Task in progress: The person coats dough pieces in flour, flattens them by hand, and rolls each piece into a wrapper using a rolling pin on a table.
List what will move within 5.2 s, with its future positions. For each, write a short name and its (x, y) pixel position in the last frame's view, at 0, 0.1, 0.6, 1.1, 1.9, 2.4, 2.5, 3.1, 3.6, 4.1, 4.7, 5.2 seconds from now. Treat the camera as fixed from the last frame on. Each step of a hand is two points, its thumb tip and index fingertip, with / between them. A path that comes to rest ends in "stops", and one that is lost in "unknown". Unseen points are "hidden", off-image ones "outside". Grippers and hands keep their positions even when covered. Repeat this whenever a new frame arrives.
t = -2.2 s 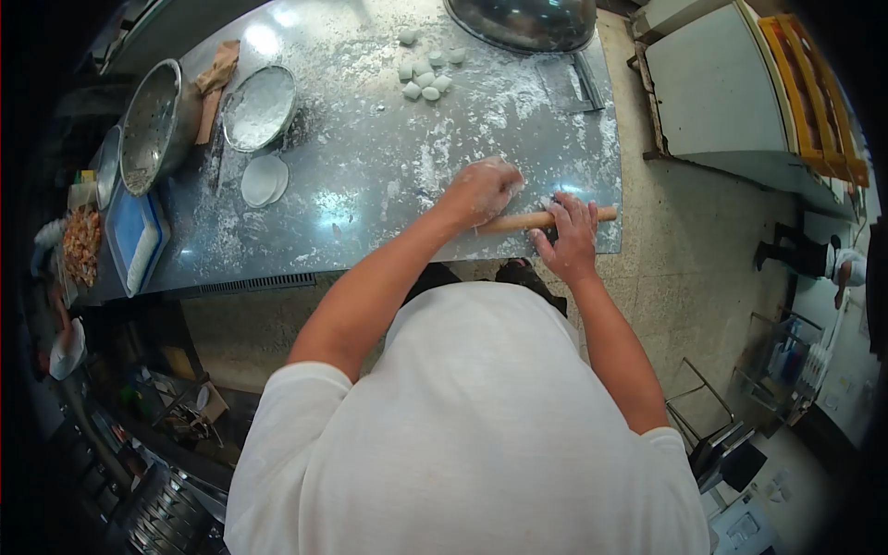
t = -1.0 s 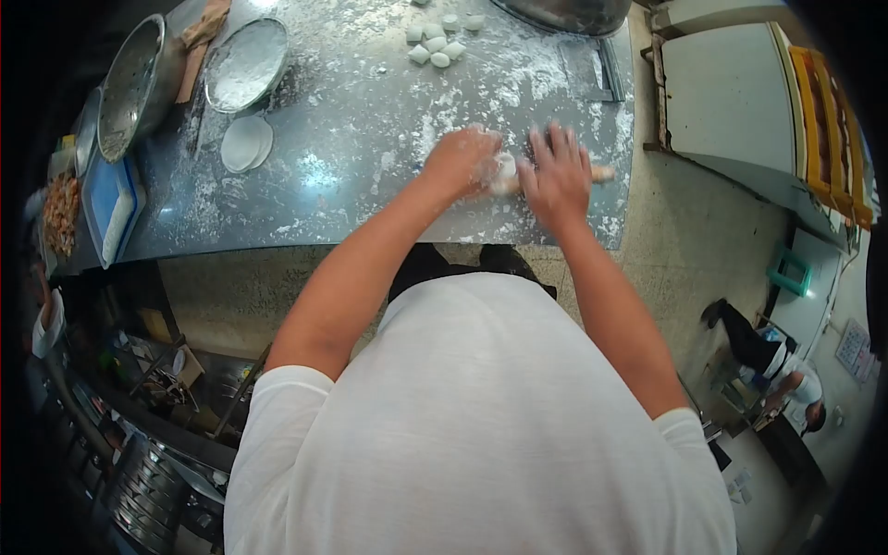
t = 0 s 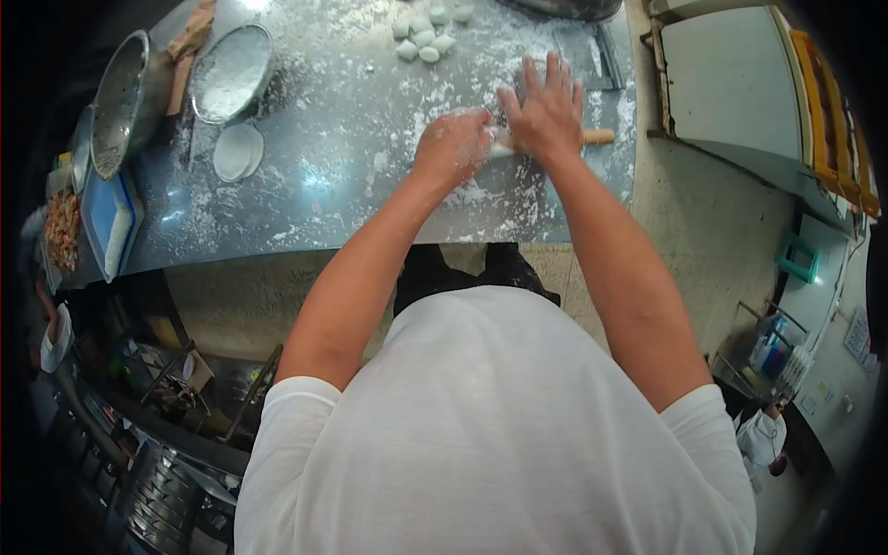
wooden rolling pin: (541, 140) (543, 162) (540, 148) (543, 145) (537, 178) (553, 163) (556, 166) (616, 148) (540, 210) (532, 150) (536, 152) (532, 161)
white dough piece: (497, 147) (495, 152) (496, 148) (490, 147) (490, 164) (447, 108) (451, 108) (491, 122) (497, 159) (484, 159) (487, 153) (478, 159)
left hand: (486, 135)/(482, 123) (486, 141)/(482, 130) (489, 133)/(484, 124) (479, 141)/(472, 128) (479, 147)/(479, 132) (442, 89)/(438, 82) (451, 94)/(442, 81) (483, 137)/(488, 133) (498, 152)/(497, 145) (476, 138)/(471, 124) (481, 141)/(482, 124) (462, 160)/(457, 148)
right hand: (505, 90)/(529, 55) (511, 133)/(532, 97) (502, 99)/(526, 65) (501, 103)/(521, 69) (511, 168)/(526, 129) (540, 172)/(556, 157) (543, 161)/(557, 153) (599, 170)/(627, 138) (549, 225)/(541, 200) (502, 103)/(521, 64) (505, 111)/(524, 73) (503, 136)/(513, 96)

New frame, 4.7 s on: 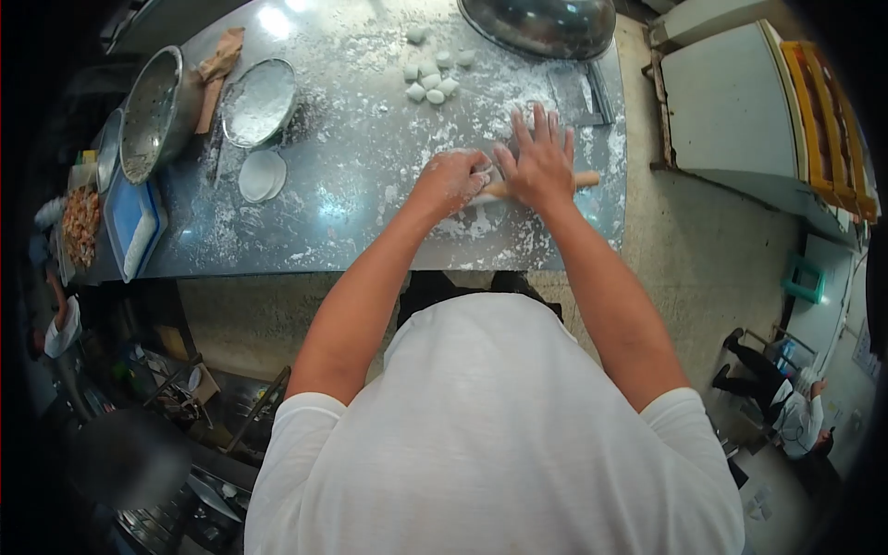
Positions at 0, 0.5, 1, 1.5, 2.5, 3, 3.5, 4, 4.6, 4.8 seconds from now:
wooden rolling pin: (530, 186) (526, 195) (535, 217) (524, 213) (529, 209) (529, 209) (526, 210) (544, 217) stops
white dough piece: (486, 187) (477, 192) (320, 193) (260, 177) stops
left hand: (480, 176)/(481, 161) (463, 194)/(459, 182) (309, 188)/(304, 180) (356, 139)/(355, 121) (278, 107)/(281, 103) (284, 119)/(288, 101) (282, 113)/(288, 85) (495, 183)/(496, 162) (522, 159)/(519, 119) (527, 154)/(521, 112)
right hand: (502, 148)/(519, 113) (500, 171)/(509, 135) (531, 219)/(540, 194) (515, 218)/(533, 195) (520, 216)/(537, 192) (520, 214)/(538, 190) (519, 218)/(533, 194) (541, 228)/(546, 204) stops

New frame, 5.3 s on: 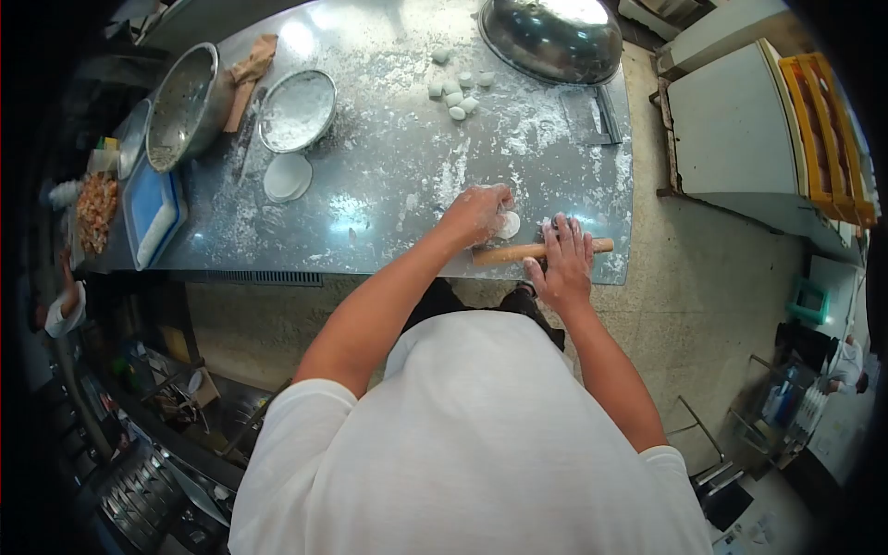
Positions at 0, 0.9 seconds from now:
wooden rolling pin: (544, 251) (545, 201)
left hand: (503, 217)/(500, 204) (500, 189)/(498, 178)
right hand: (530, 257)/(547, 225) (523, 157)/(541, 126)

